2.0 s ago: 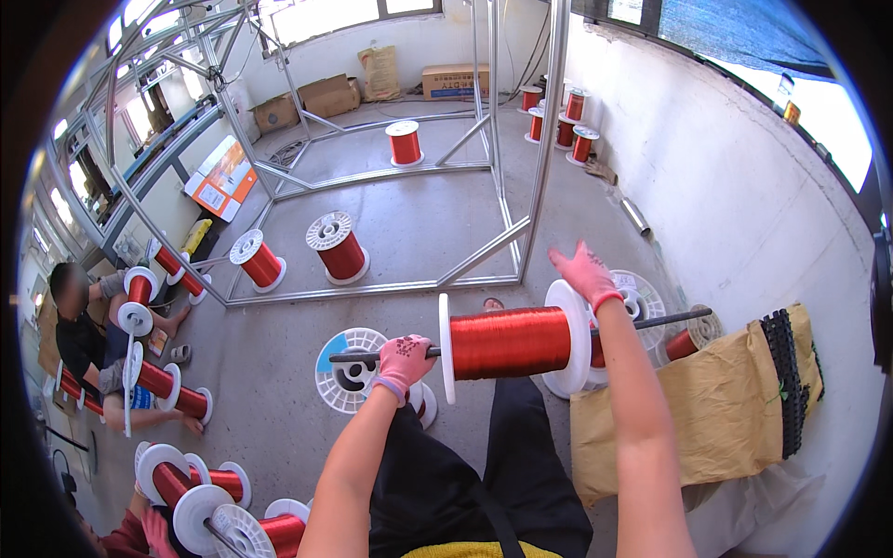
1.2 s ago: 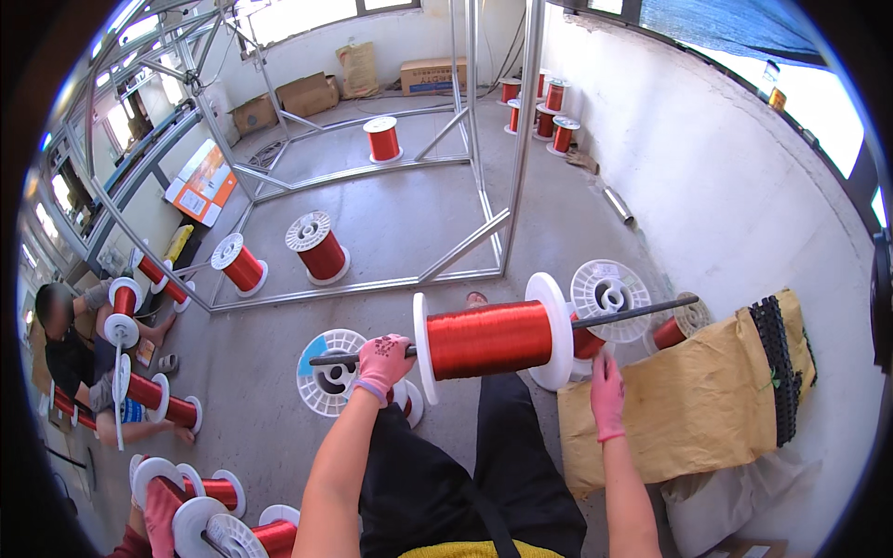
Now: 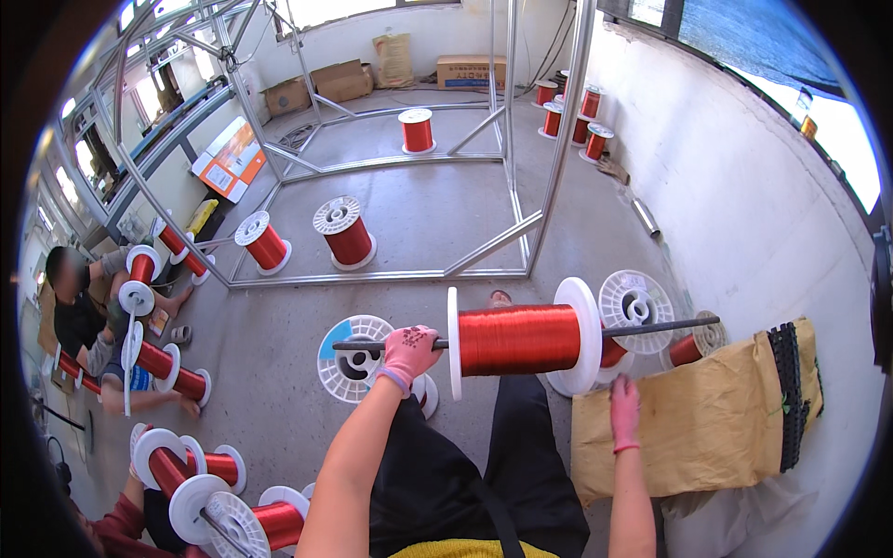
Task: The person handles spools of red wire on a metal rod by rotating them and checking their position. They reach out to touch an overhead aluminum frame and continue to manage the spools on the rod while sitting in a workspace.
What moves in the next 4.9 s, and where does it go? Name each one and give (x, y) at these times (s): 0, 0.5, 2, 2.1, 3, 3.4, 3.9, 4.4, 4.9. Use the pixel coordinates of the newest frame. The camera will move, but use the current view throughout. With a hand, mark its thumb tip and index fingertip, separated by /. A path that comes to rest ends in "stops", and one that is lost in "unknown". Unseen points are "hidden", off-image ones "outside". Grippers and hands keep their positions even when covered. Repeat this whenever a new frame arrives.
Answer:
white spool of red wire: (520, 339) (524, 339) (510, 343) (536, 339) (522, 342) (550, 340) (520, 342) stops
dark metal rod: (527, 335) (533, 336) (517, 339) (542, 336) (530, 339) (556, 338) (529, 336) stops
left hand: (440, 349)/(432, 342) (444, 348)/(436, 341) (442, 351)/(435, 344) (463, 347)/(457, 339) (443, 349)/(435, 343) (449, 348)/(441, 340) (439, 350)/(432, 345) stops
right hand: (618, 381)/(615, 380) (574, 262)/(595, 261) (585, 400)/(597, 384) (591, 462)/(595, 454) (576, 279)/(595, 279) (581, 450)/(585, 446) (622, 316)/(629, 303) (579, 302)/(592, 294) (615, 391)/(617, 381)

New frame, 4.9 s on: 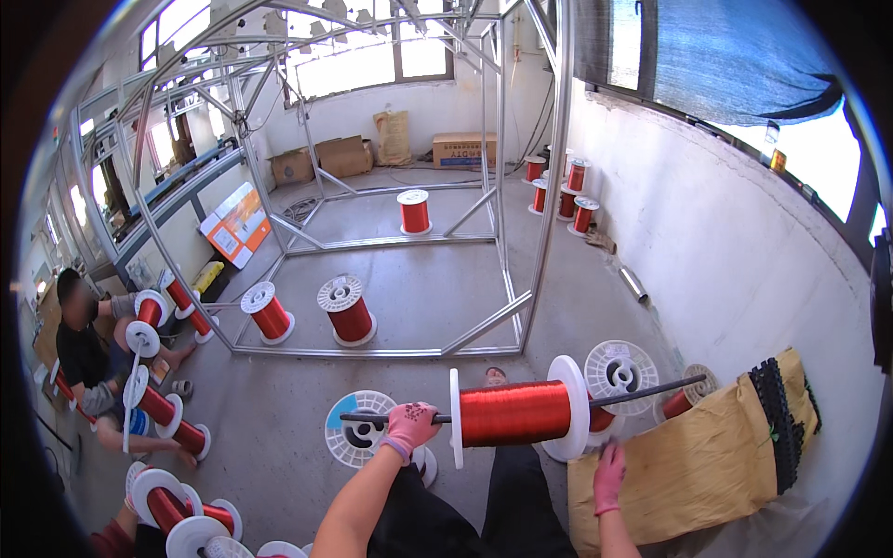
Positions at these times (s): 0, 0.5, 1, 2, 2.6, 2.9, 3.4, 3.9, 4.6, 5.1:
white spool of red wire: (516, 413) (519, 411) (519, 409) (509, 411) (510, 406) (509, 405) (510, 406) (531, 401) (514, 402) (520, 404)
dark metal rod: (523, 407) (528, 406) (526, 406) (534, 407) (538, 402) (535, 400) (530, 399) (542, 397) (526, 397) (525, 401)
right hand: (608, 451)/(610, 442) (570, 333)/(593, 321) (573, 503)/(577, 497) (556, 356)/(574, 352) (602, 464)/(605, 453) (601, 353)/(610, 341) (557, 349)/(563, 356) (571, 492)/(576, 486) (558, 336)/(579, 324) (572, 476)/(580, 463)

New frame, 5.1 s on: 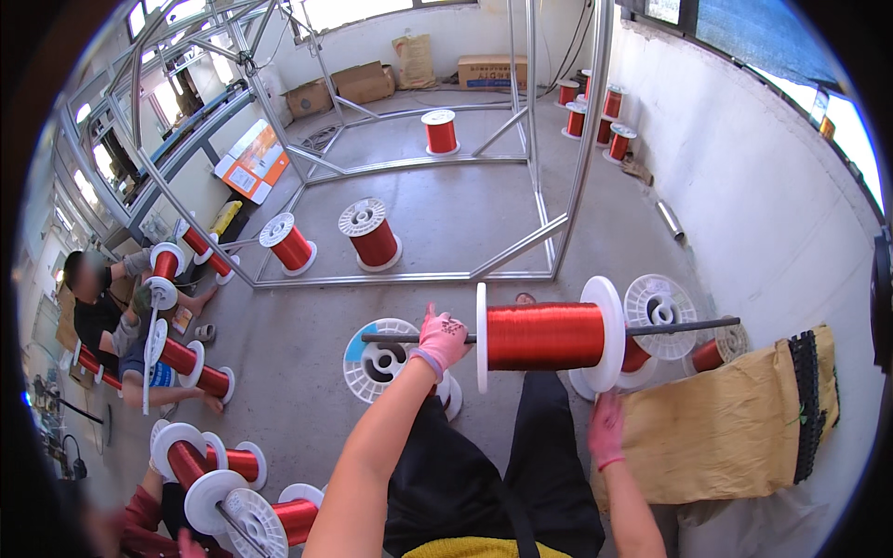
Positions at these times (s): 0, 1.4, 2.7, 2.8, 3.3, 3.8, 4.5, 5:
right hand: (595, 419)/(604, 405) (608, 431)/(613, 423) (613, 423)/(616, 412) (611, 417)/(616, 406) (614, 271)/(633, 258) (597, 459)/(608, 449) (622, 399)/(623, 395) (602, 320)/(618, 307)

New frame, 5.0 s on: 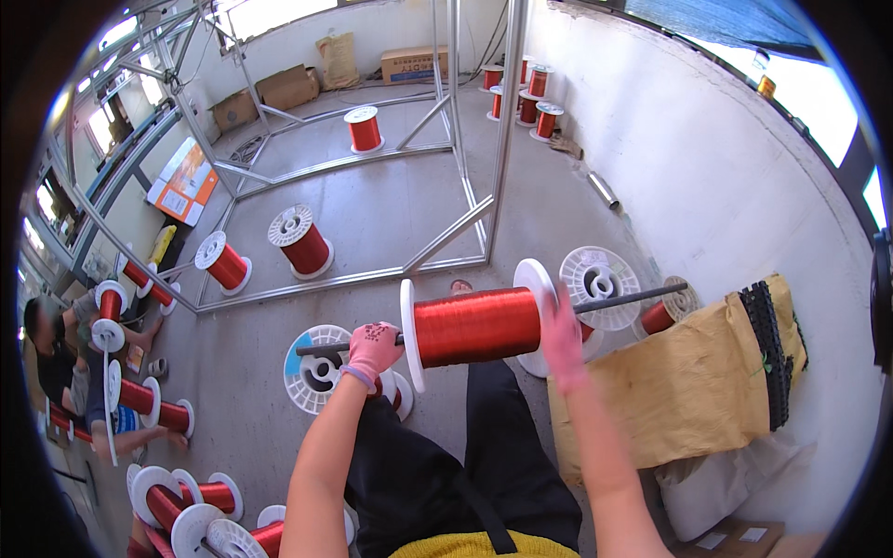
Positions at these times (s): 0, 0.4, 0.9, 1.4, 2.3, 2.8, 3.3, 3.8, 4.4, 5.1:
right hand: (541, 297)/(558, 283) (564, 417)/(569, 411) (580, 368)/(581, 362) (541, 300)/(565, 279) (586, 361)/(594, 344) (538, 289)/(555, 271) (563, 395)/(571, 384) (580, 286)/(586, 274) (555, 439)/(563, 433) (547, 256)/(567, 245)

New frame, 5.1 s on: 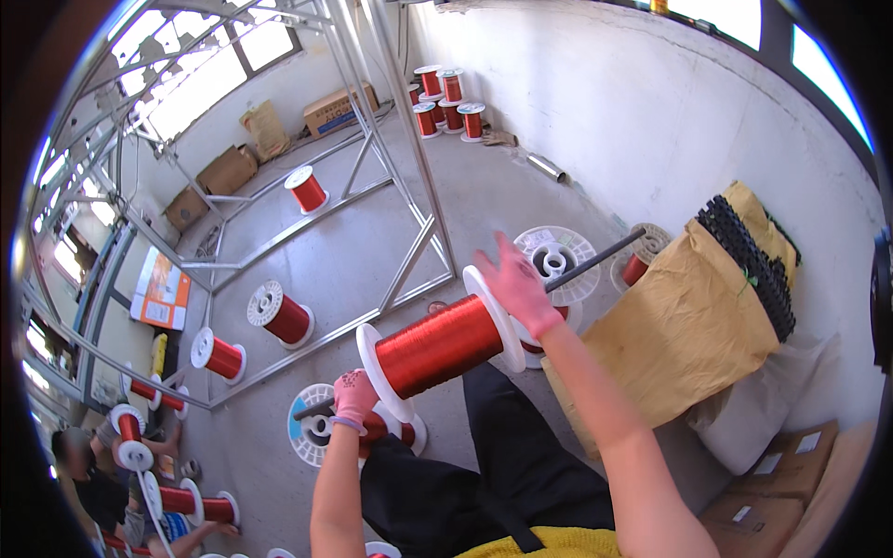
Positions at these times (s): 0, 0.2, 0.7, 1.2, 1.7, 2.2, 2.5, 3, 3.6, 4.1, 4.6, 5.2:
right hand: (481, 258)/(501, 240) (453, 250)/(483, 232) (564, 426)/(570, 417) (542, 306)/(548, 295) (506, 338)/(519, 312) (571, 374)/(573, 365) (560, 323)/(560, 309) (481, 295)/(497, 278) (569, 398)/(574, 394) (507, 260)/(516, 247) (570, 431)/(574, 423) (558, 394)/(563, 386)

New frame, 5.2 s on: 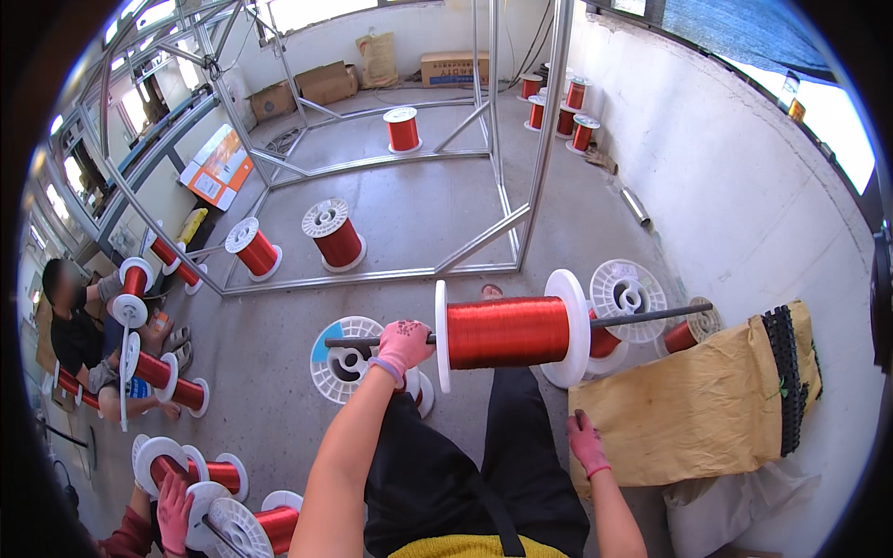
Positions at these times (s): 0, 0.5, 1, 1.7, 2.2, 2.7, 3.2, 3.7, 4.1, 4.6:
right hand: (574, 418)/(580, 412) (573, 261)/(595, 249) (565, 412)/(571, 396) (613, 339)/(619, 329) (570, 321)/(585, 302) (590, 416)/(601, 408) (612, 275)/(620, 259) (572, 433)/(578, 419) (582, 412)/(589, 401) (581, 270)/(605, 251)

